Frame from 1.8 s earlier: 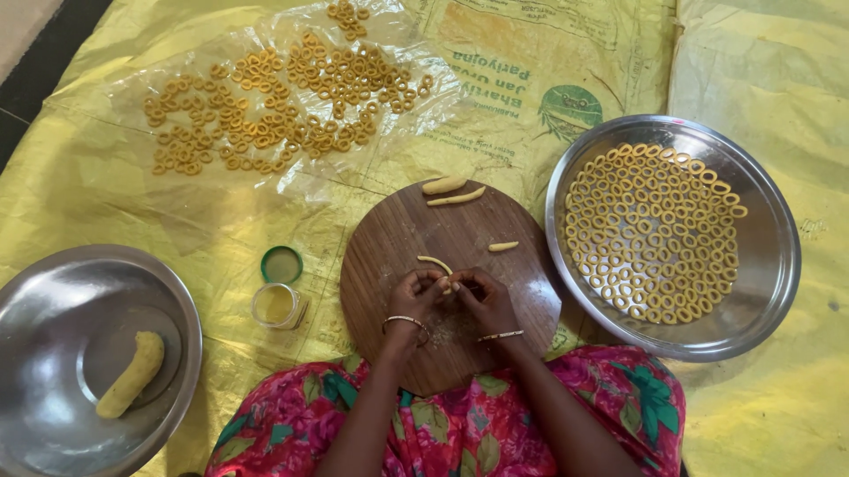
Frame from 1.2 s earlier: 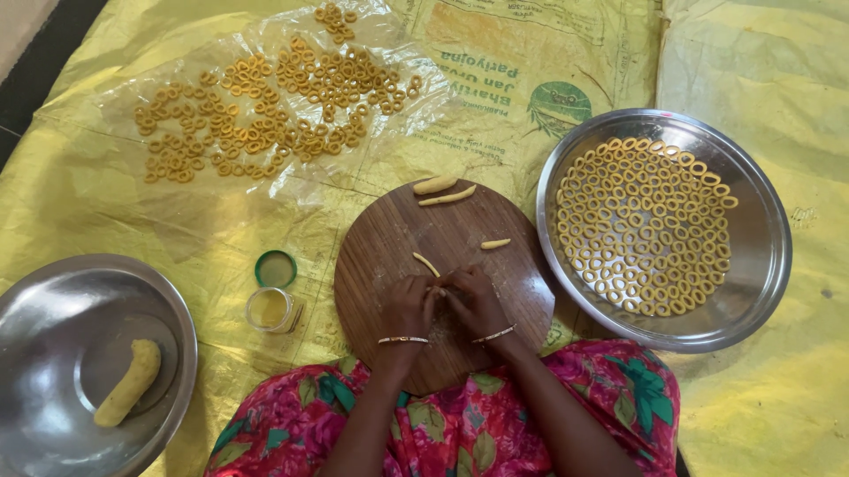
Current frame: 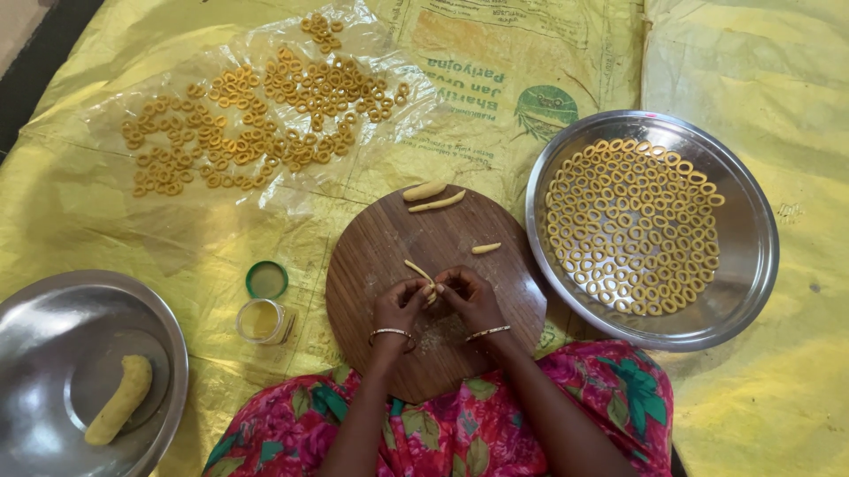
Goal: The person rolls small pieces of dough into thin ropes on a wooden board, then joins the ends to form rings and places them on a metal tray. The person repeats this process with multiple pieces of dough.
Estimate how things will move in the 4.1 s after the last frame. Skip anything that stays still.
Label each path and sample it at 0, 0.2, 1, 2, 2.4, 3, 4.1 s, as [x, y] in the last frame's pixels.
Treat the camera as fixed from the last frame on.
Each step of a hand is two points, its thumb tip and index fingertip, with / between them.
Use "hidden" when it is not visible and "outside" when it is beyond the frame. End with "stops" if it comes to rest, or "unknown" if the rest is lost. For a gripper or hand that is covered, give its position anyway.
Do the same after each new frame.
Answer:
small yellow dough ring: [434, 290] [432, 291] [394, 284] [386, 281] stops
yellow dough rope / ring: [418, 269] [418, 269] [418, 269] [420, 289] [427, 287] [429, 288] [434, 289]
left hand: [427, 286]/[429, 282] [426, 288]/[427, 284] [391, 278]/[389, 272] [409, 285]/[413, 281] [421, 280]/[427, 276] [430, 289]/[424, 279] [425, 283]/[427, 279]

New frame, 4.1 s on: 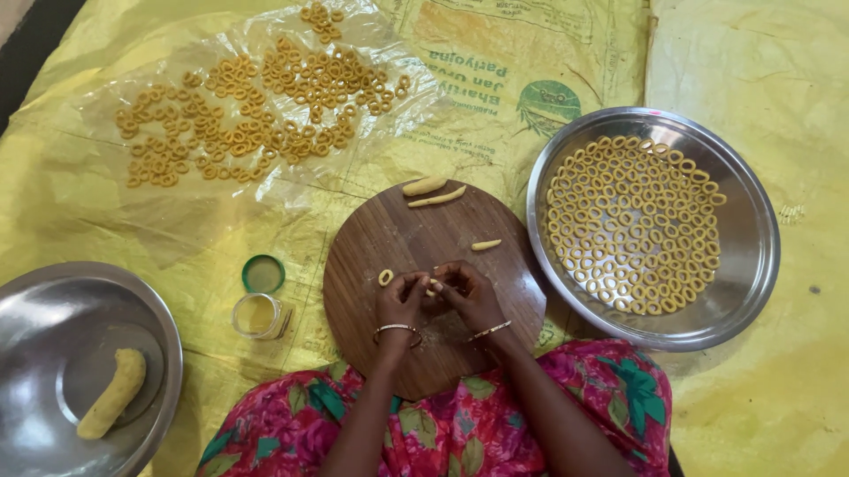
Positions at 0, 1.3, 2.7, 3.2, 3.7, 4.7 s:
yellow dough rope / ring: [434, 285] [432, 283] [405, 274] [429, 280] [484, 239] [548, 218]
left hand: [424, 279]/[426, 275] [420, 278]/[421, 272] [399, 275]/[388, 260] [423, 280]/[418, 273] [424, 279]/[416, 262] [398, 272]/[399, 260]
right hand: [437, 287]/[438, 275] [446, 279]/[444, 270] [445, 280]/[439, 272] [445, 280]/[436, 277] [495, 249]/[499, 238] [550, 219]/[552, 219]

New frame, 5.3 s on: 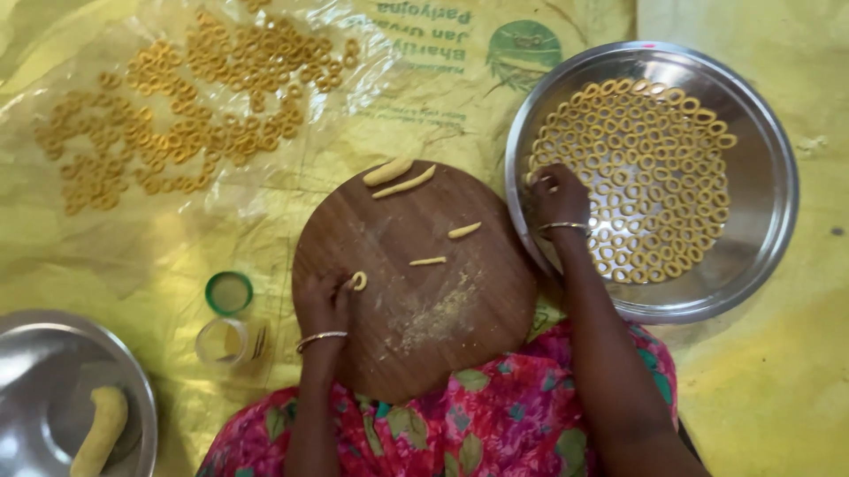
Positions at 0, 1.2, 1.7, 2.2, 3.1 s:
small yellow dough ring: [358, 281] [455, 198] [535, 184] [526, 183] [526, 183]
left hand: [350, 281]/[345, 272] [447, 197]/[445, 188] [477, 225]/[473, 214] [508, 259]/[502, 263] [507, 255]/[496, 263]
right hand: [538, 179]/[539, 177] [475, 190]/[466, 187] [548, 177]/[551, 174] [564, 221]/[551, 219] [557, 196]/[557, 188]

